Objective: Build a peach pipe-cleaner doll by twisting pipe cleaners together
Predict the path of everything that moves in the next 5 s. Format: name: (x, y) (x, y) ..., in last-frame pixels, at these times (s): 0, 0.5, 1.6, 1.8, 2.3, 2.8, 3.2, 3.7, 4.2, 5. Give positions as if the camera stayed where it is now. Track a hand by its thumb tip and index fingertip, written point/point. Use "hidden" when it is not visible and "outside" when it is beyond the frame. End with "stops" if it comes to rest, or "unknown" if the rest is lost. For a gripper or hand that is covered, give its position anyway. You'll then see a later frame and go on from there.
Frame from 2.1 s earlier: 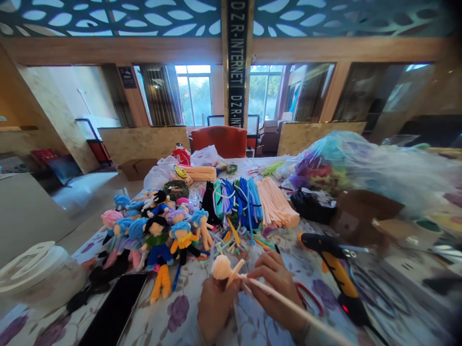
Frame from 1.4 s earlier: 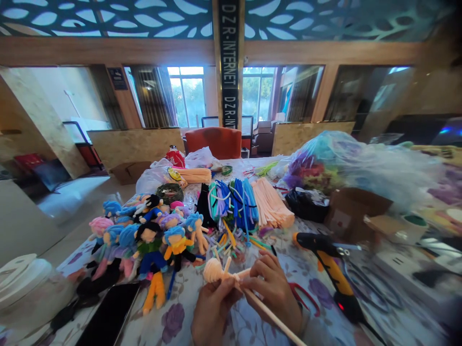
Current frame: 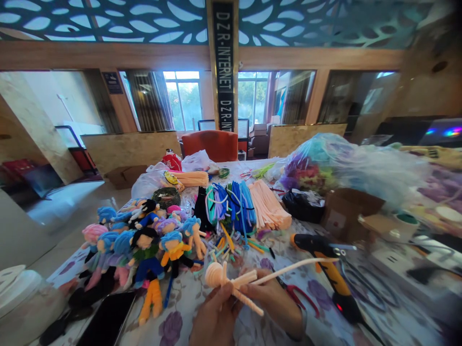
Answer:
peach pipe-cleaner doll: (227, 283) (229, 285) (232, 292) (230, 291) (226, 285) (227, 286) (223, 283) (215, 280) (214, 276) (224, 283)
left hand: (232, 283)/(235, 281) (234, 288)/(233, 287) (244, 300)/(240, 310) (245, 298)/(237, 308) (238, 289)/(234, 308) (239, 290)/(240, 304) (235, 286)/(235, 305) (229, 280)/(231, 290) (225, 275)/(227, 284) (230, 284)/(235, 288)
right hand: (240, 289)/(239, 290) (237, 286)/(244, 295) (245, 294)/(247, 292) (247, 286)/(249, 283) (244, 289)/(241, 275) (242, 288)/(241, 280) (246, 283)/(240, 280) (241, 302)/(229, 297) (245, 304)/(232, 294) (233, 292)/(231, 297)

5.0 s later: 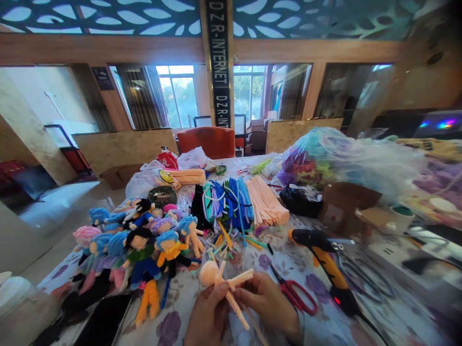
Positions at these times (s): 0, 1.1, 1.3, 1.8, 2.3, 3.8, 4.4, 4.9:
peach pipe-cleaner doll: (222, 282) (227, 288) (228, 289) (230, 290) (226, 288) (216, 283) (212, 280) (214, 280)
left hand: (227, 283)/(233, 287) (241, 297)/(234, 306) (243, 299)/(235, 312) (244, 298)/(238, 313) (240, 293)/(234, 311) unknown
right hand: (230, 291)/(229, 296) (251, 265)/(249, 264) (253, 266)/(249, 265) (255, 266)/(249, 254) (238, 294)/(240, 296) (238, 299)/(233, 299) (242, 304)/(227, 303) (235, 298)/(240, 304)

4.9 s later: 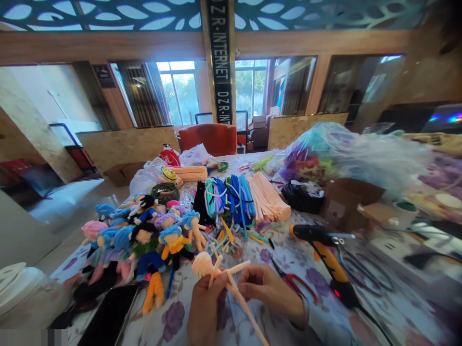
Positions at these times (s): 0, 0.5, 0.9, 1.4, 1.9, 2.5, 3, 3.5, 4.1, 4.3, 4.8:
peach pipe-cleaner doll: (216, 272) (220, 273) (223, 274) (226, 278) (225, 279) (226, 278) (224, 276) (207, 265) (211, 267) (216, 267) (239, 277)
left hand: (227, 272)/(226, 289) (231, 274)/(231, 287) (230, 274)/(231, 280) (233, 279)/(227, 291) (236, 281)/(231, 293) (240, 287)/(237, 299) (239, 281)/(232, 296) (214, 263)/(214, 267) (221, 266)/(223, 261) (224, 265)/(230, 261) (227, 270)/(237, 261)
right hand: (236, 289)/(241, 294) (237, 292)/(243, 297) (238, 284)/(238, 289) (241, 280)/(242, 287) (240, 285)/(241, 284) (243, 281)/(248, 275) (245, 282)/(242, 292) (263, 248)/(252, 250) (233, 285)/(229, 275) (237, 270)/(234, 273) (254, 261)/(254, 267)

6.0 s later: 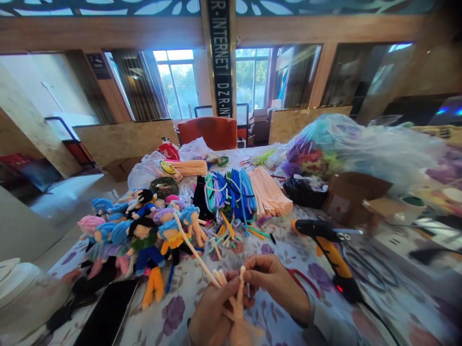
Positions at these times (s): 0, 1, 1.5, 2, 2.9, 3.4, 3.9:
peach pipe-cleaner doll: (237, 308) (235, 311) (234, 311) (234, 309) (233, 310) (233, 309) (242, 299)
left hand: (244, 277)/(246, 284) (245, 284)/(241, 293) (243, 285)/(241, 292) (247, 284)/(243, 293) (244, 284)/(242, 288) (244, 285)/(242, 291) (241, 281)/(242, 271)
right hand: (241, 276)/(242, 279) (243, 287)/(246, 284) (242, 287)/(246, 285) (239, 286)/(248, 283) (245, 285)/(244, 282) (243, 283)/(246, 283) (247, 264)/(250, 270)

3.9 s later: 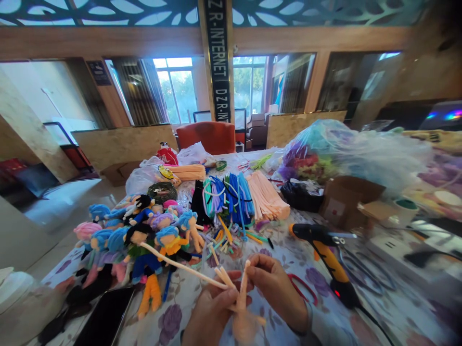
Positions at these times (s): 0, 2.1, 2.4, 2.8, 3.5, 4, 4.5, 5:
peach pipe-cleaner doll: (240, 306) (252, 299) (249, 300) (249, 298) (256, 301) (264, 298) (251, 293) (238, 288)
left hand: (238, 287)/(240, 277) (239, 285)/(238, 286) (239, 288)/(239, 292) (236, 284)/(237, 289) (219, 277)/(224, 270) (219, 275)/(219, 264) (244, 294)/(243, 279) (235, 278)/(239, 282)
right hand: (244, 269)/(248, 276) (241, 292)/(246, 299) (243, 297)/(249, 305) (241, 295)/(239, 299) (243, 297)/(246, 301) (252, 289)/(253, 293) (242, 290)/(235, 285) (237, 285)/(236, 281)

